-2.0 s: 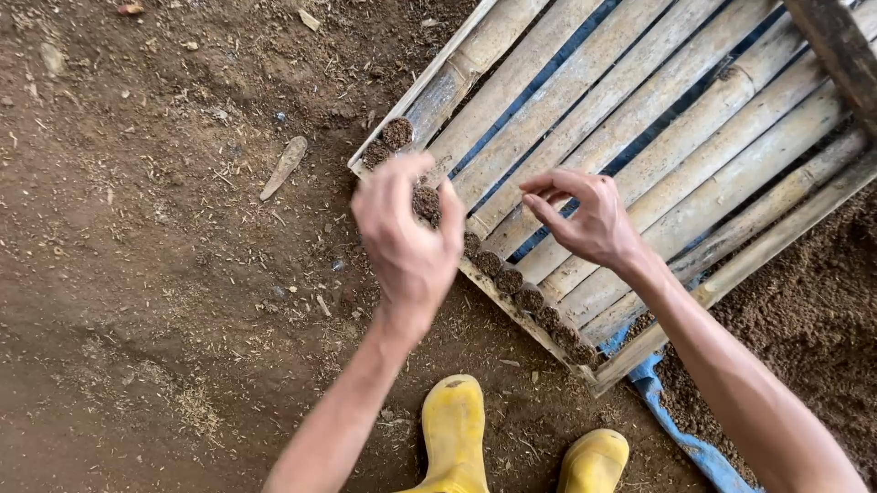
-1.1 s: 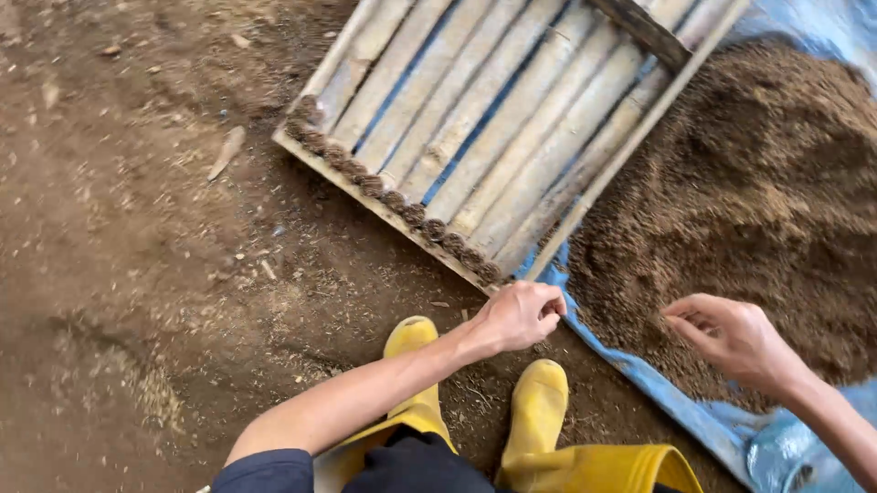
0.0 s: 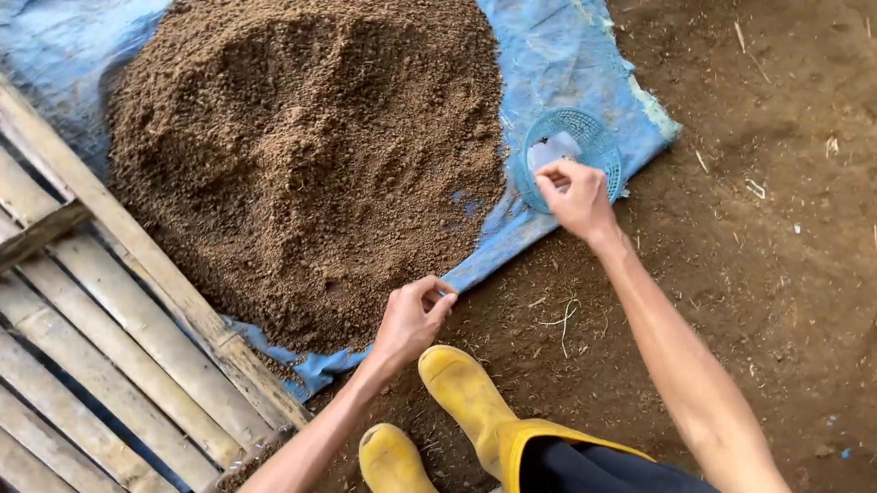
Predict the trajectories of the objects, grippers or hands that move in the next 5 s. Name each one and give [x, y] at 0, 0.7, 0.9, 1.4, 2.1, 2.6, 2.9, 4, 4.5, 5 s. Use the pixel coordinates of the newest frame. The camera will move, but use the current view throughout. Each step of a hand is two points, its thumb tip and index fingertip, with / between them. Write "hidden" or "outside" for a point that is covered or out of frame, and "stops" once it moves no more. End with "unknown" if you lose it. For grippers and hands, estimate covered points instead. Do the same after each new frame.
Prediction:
small clear plastic seedling bag: hidden [534, 185] [545, 174] [482, 196] [448, 204] [437, 238] [418, 299] [435, 440] [407, 440] [326, 491]
left hand: [450, 300]/[453, 297] [479, 243]/[481, 237] [481, 220]/[483, 221] [480, 186]/[481, 185] [440, 196]/[440, 206] [428, 230]/[426, 238] [415, 290]/[420, 301] [435, 453]/[426, 453] [402, 487]/[382, 460] outside
right hand: [535, 182]/[535, 180] [529, 186]/[531, 184] [547, 164]/[545, 166] [482, 192]/[477, 192] [453, 201]/[453, 206] [446, 223]/[441, 224] [412, 297]/[407, 283] [458, 450]/[433, 418] [394, 448]/[384, 433] outside

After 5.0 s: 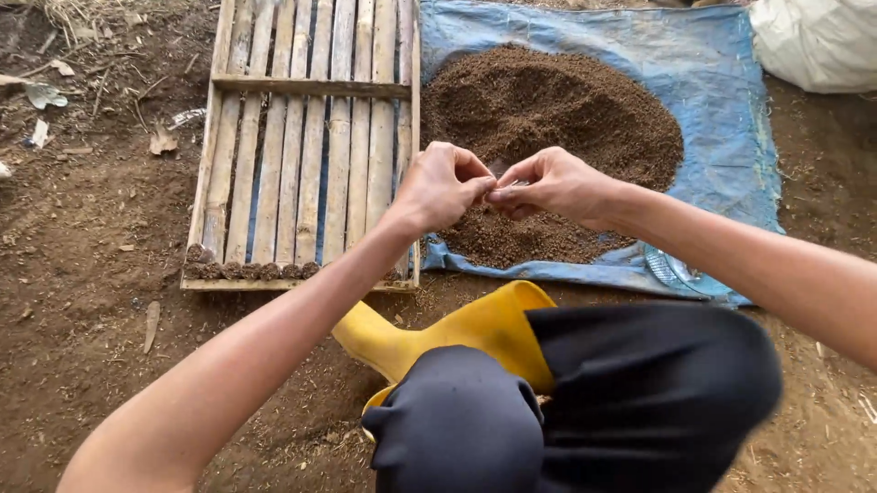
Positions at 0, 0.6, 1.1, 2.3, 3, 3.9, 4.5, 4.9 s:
small clear plastic seedling bag: [499, 182] [476, 201] [440, 209] [451, 244] [459, 242] [453, 233] [445, 215] [441, 216]
left hand: [489, 186]/[492, 186] [476, 192]/[467, 195] [425, 197]/[424, 201] [456, 237]/[451, 239] [454, 240]/[455, 237] [444, 228]/[447, 221] [439, 214]/[443, 217] [439, 215]/[443, 223]
right hand: [494, 203]/[490, 199] [476, 202]/[477, 199] [444, 217]/[447, 212] [454, 241]/[450, 234] [463, 239]/[463, 235] [460, 234]/[459, 231] [447, 212]/[450, 212] [442, 226]/[444, 215]

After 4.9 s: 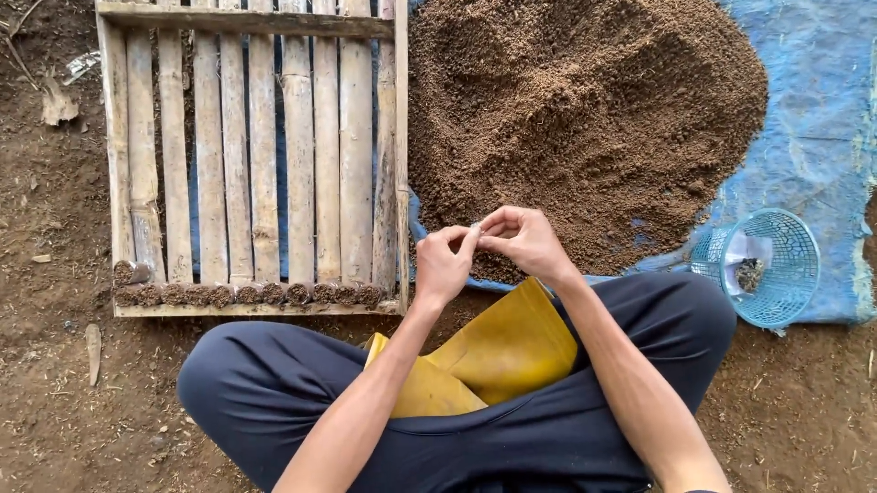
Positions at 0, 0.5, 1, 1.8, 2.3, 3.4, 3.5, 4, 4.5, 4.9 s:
left hand: [474, 232]/[479, 241] [459, 237]/[462, 246] [466, 239]/[462, 253] [467, 238]/[471, 240] stops
right hand: [476, 245]/[479, 226] [485, 229]/[485, 217] [479, 236]/[475, 227] [480, 239]/[480, 233] [478, 231]/[478, 228] [485, 239]/[485, 234] [484, 239]/[483, 233] [501, 234]/[540, 209] [523, 247]/[525, 238] [497, 219]/[495, 212]

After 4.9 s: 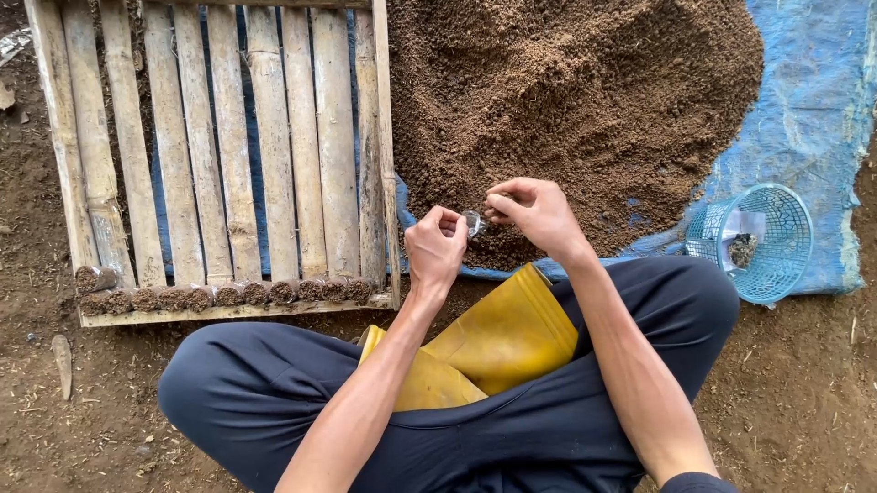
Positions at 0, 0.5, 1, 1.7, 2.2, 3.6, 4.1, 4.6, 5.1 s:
right hand: [492, 200]/[489, 192] [502, 213]/[474, 196] [492, 215]/[473, 189] [483, 213]/[484, 215] [479, 217]/[478, 213] [529, 81]/[520, 103] [534, 149]/[515, 153] [527, 156]/[512, 162] [513, 144]/[500, 161]

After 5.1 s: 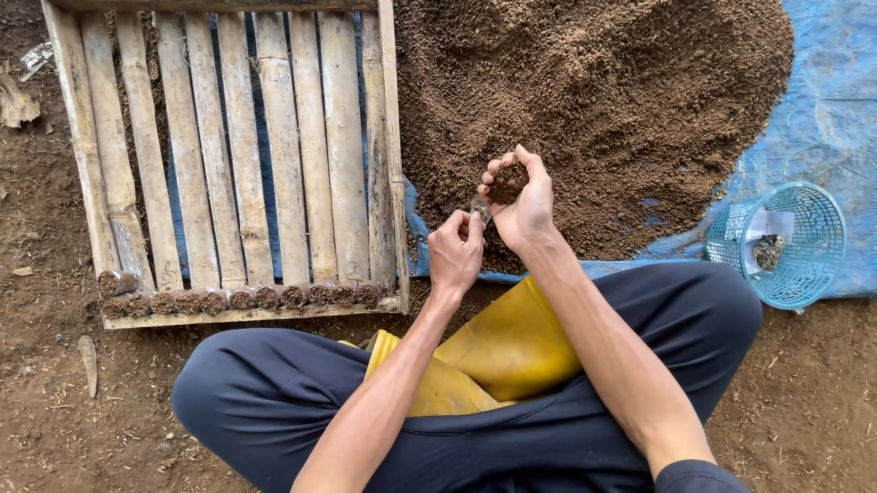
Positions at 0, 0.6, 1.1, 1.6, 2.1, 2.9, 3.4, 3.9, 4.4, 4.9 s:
left hand: [475, 216]/[483, 231] [473, 217]/[484, 234] [471, 221]/[483, 234] [473, 225]/[479, 240] [476, 234]/[479, 244] [471, 229]/[476, 240] stops
right hand: [525, 146]/[511, 164] [524, 146]/[509, 171] [524, 147]/[509, 182] [491, 169]/[492, 172] [486, 227]/[488, 225] [486, 222]/[486, 218] [484, 221]/[482, 206] [480, 220]/[478, 210] [488, 213]/[483, 209] [489, 164]/[514, 134]

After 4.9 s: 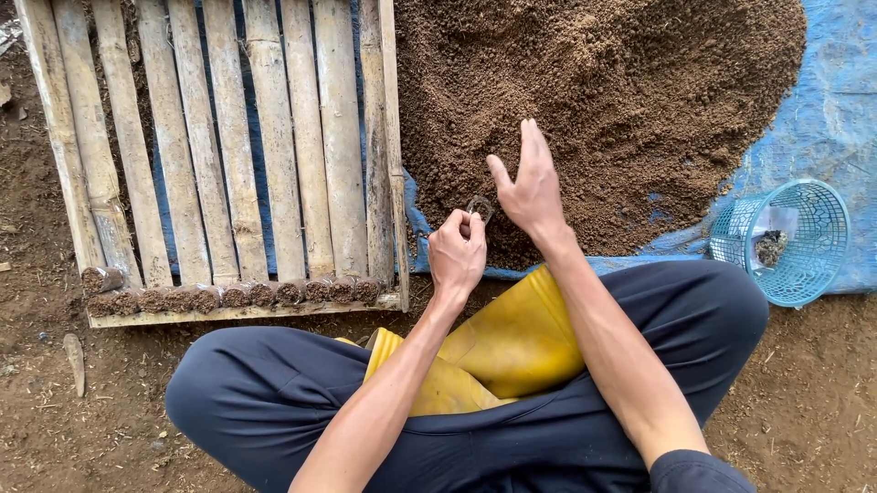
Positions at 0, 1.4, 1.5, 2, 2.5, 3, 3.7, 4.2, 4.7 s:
right hand: [494, 155]/[521, 123] [500, 198]/[477, 190] [497, 201]/[474, 193] [490, 206]/[478, 180] [492, 205]/[491, 209] [501, 212]/[502, 217] [488, 212]/[487, 205] [487, 210]/[481, 209] [491, 194]/[488, 191]

